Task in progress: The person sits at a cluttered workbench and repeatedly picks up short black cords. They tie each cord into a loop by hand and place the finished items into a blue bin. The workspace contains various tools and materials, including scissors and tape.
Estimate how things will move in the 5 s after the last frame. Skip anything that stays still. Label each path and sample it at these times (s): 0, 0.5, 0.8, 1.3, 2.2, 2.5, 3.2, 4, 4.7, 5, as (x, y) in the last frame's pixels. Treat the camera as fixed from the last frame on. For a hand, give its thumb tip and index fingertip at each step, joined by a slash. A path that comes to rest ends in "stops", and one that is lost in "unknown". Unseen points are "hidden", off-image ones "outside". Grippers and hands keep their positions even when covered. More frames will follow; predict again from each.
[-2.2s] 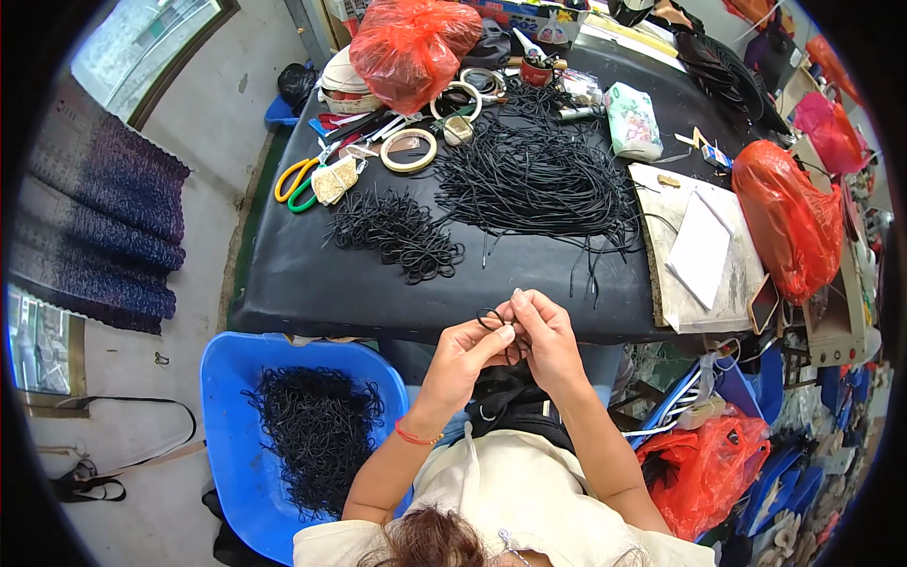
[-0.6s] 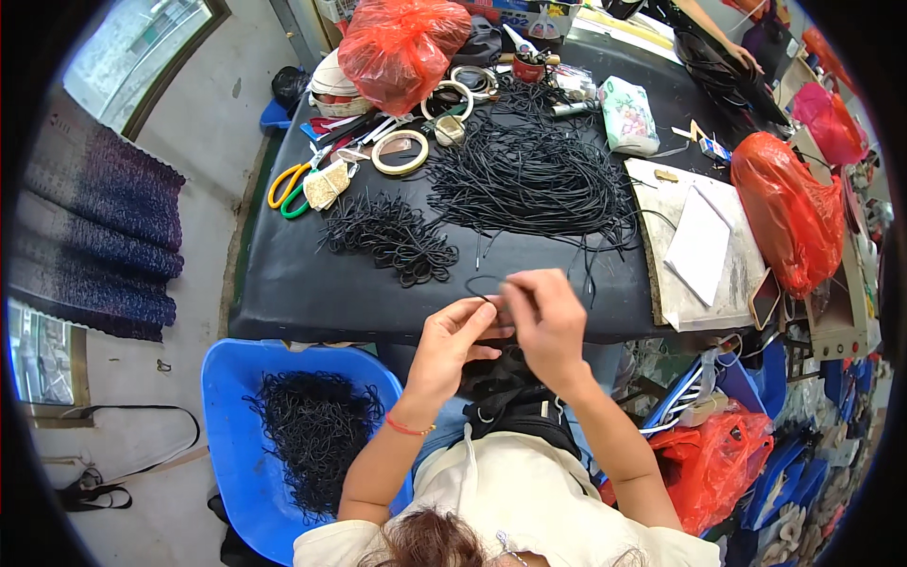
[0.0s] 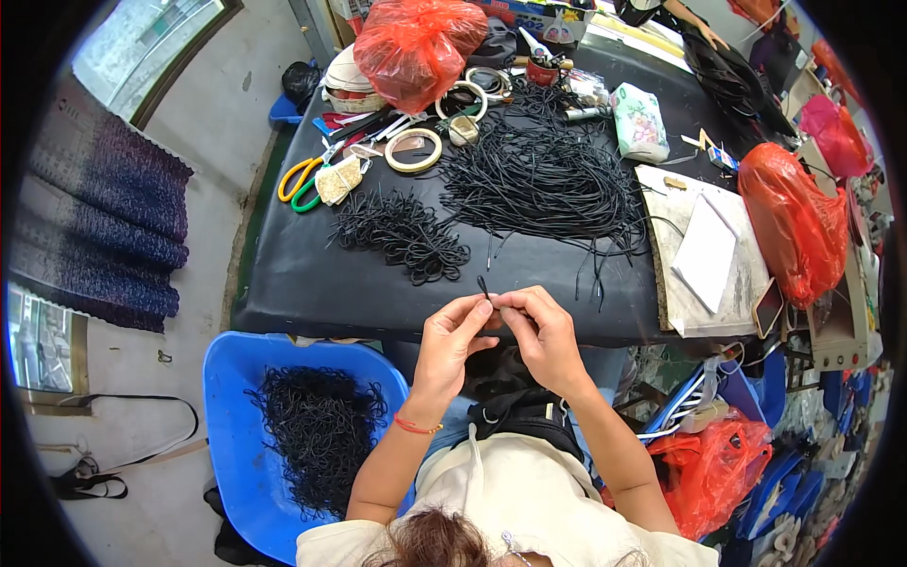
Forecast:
short black cord: (488, 295) (487, 293) (490, 300) (503, 315) (505, 304) (502, 337) (505, 344) (512, 333) (506, 323) (506, 323)
left hand: (478, 300)/(488, 299) (479, 301)/(495, 312) (488, 314)/(497, 314) (494, 333)/(503, 325) (493, 323)/(493, 315) (499, 346)/(498, 335) (503, 347)/(499, 351) (506, 346)/(511, 335) (500, 330)/(504, 332) (498, 326)/(502, 331)
right hand: (506, 312)/(501, 301) (506, 317)/(502, 304) (508, 323)/(503, 308) (516, 312)/(517, 305) (497, 313)/(507, 318) (500, 318)/(500, 323) (508, 316)/(509, 334) (516, 305)/(519, 317) (513, 331)/(511, 324) (516, 333)/(510, 325)

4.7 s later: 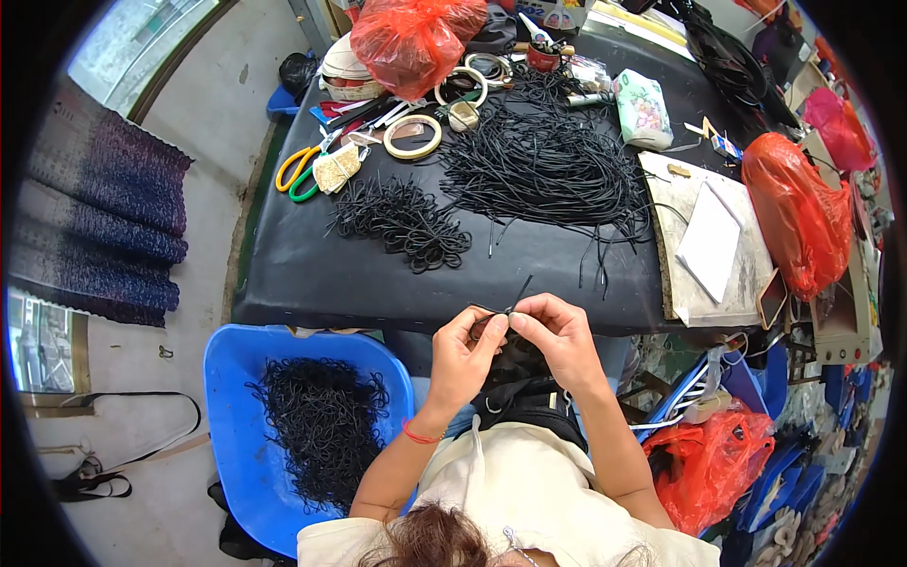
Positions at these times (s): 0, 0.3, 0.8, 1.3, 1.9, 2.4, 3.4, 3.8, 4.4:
left hand: (502, 318)/(506, 320) (501, 314)/(505, 319) (504, 313)/(516, 309) (500, 318)/(508, 314) (515, 327)/(514, 330) (508, 315)/(512, 315) (488, 319)/(501, 319) (499, 329)/(500, 327) (467, 266)/(458, 245)
right hand: (515, 319)/(513, 312) (519, 321)/(513, 313) (513, 295)/(508, 293) (532, 282)/(518, 290) (521, 302)/(526, 320) (528, 298)/(525, 306) (531, 308)/(517, 315) (521, 306)/(519, 313) (570, 236)/(567, 228)

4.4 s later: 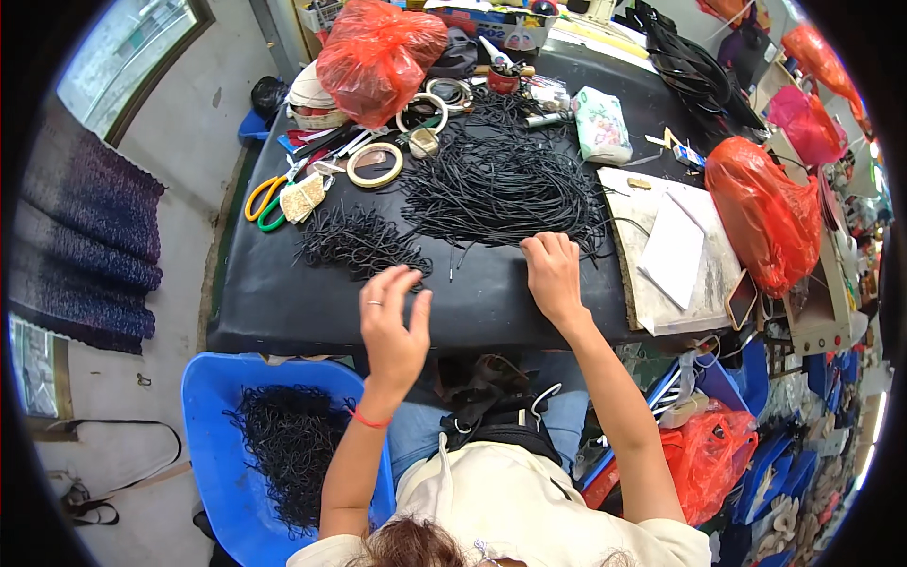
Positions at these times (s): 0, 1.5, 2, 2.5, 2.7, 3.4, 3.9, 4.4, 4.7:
short black cord: hidden (450, 307) (474, 343) (465, 319) (466, 318) (462, 340) (478, 338) (471, 343) (478, 345)
left hand: (427, 292)/(417, 271) (446, 320)/(457, 320) (459, 346)/(466, 341) (451, 328)/(456, 313) (451, 329)/(454, 315) (465, 344)/(448, 316) (469, 349)/(466, 332) (476, 353)/(475, 356) (477, 363)/(480, 351)
right hand: (530, 256)/(526, 248) (470, 322)/(465, 311) (489, 322)/(478, 310) (473, 345)/(461, 336) (470, 340)/(465, 337) (465, 327)/(466, 323) (481, 303)/(484, 325) (474, 323)/(481, 344) (486, 315)/(490, 339)

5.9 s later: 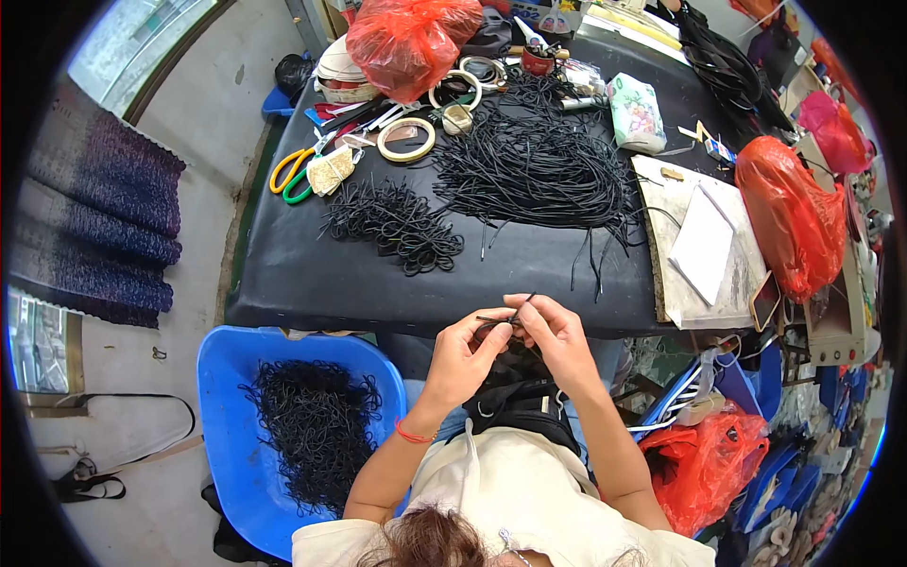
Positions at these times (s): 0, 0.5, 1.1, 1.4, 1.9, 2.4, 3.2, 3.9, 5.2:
short black cord: (513, 319) (516, 310) (510, 312) (511, 319) (506, 295) (508, 300) hidden hidden hidden
short black cord: hidden hidden hidden hidden hidden hidden hidden (531, 339) (496, 342)
left hand: (507, 327)/(513, 317) (506, 322)/(507, 310) (508, 311)/(518, 311) (511, 320)/(518, 321) (500, 303)/(505, 299) (503, 307)/(507, 311) (520, 290)/(521, 268) (518, 349)/(526, 342) (487, 338)/(496, 338)
right hand: (520, 312)/(510, 309) (524, 288)/(516, 304) (515, 285)/(502, 296) (524, 279)/(510, 302) (520, 299)/(514, 299) (514, 311)/(509, 305) (614, 269)/(614, 257) (558, 328)/(545, 305) (523, 350)/(516, 336)

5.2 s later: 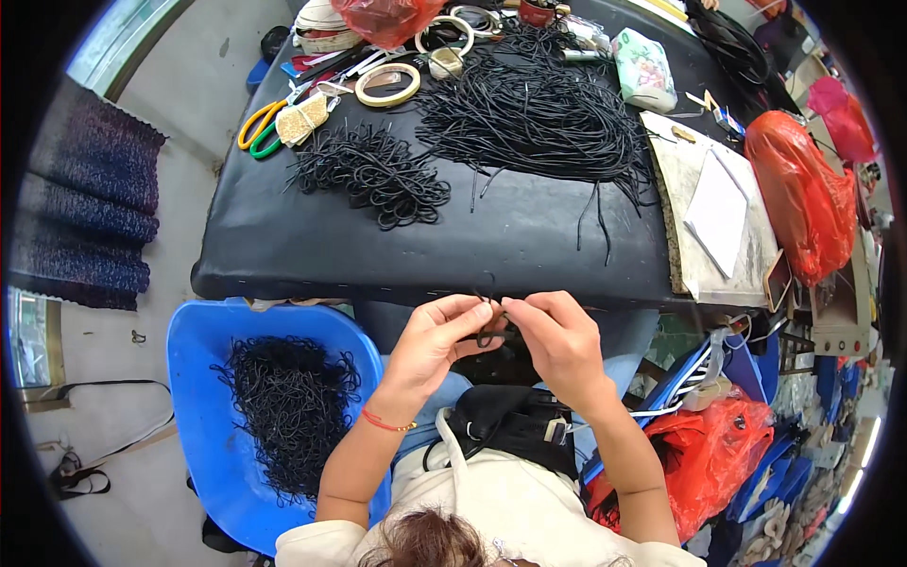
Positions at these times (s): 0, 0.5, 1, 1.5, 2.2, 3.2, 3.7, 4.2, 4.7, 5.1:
short black cord: (492, 309) (504, 323) (512, 305) (507, 308) (509, 323) (521, 346) (533, 333) (517, 316) (527, 331) (524, 317)
left hand: (481, 304)/(492, 304) (495, 329)/(499, 321) (496, 317)/(502, 302) (501, 317)/(496, 302) (516, 354)/(514, 339) (524, 358)/(521, 350) (526, 350)/(528, 345) (510, 329)/(515, 318) (523, 344)/(527, 332) (514, 325)/(514, 317)
right hand: (524, 319)/(517, 301) (533, 331)/(527, 314) (517, 343)/(509, 325) (512, 319)/(521, 317) (519, 317)/(519, 316) (537, 313)/(543, 341) (560, 293)/(554, 315) (528, 329)/(527, 317) (532, 316)/(529, 318) (537, 295)/(525, 302)

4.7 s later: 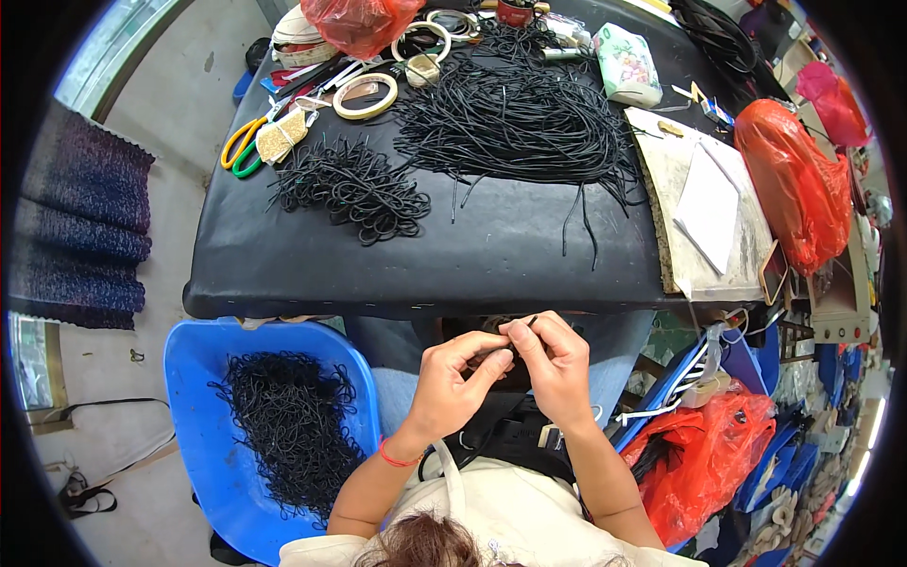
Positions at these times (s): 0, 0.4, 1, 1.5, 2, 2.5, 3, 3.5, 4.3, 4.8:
short black cord: (510, 342) (506, 328) (499, 342) (495, 313) (494, 318) (491, 306) hidden hidden hidden hidden
pile of tied black cords: (351, 189) (351, 189) (351, 189) (351, 189) (351, 189) (351, 189) (351, 189) (306, 268) hidden hidden
left hand: (507, 355)/(511, 342) (496, 337)/(497, 328) (501, 337)/(512, 337) (488, 316)/(494, 306) (485, 319)/(488, 312) (439, 292)/(477, 297) (352, 178)/(324, 165) (286, 250)/(287, 248) (390, 279)/(387, 247) (442, 326)/(444, 317)
right hand: (515, 326)/(512, 328) (518, 305)/(507, 312) (513, 313)/(499, 317) (534, 302)/(515, 296) (504, 319)/(507, 320) (540, 287)/(503, 305) (485, 279)/(482, 263) (302, 316)/(313, 283) (558, 146)/(558, 136) (493, 289)/(482, 270)

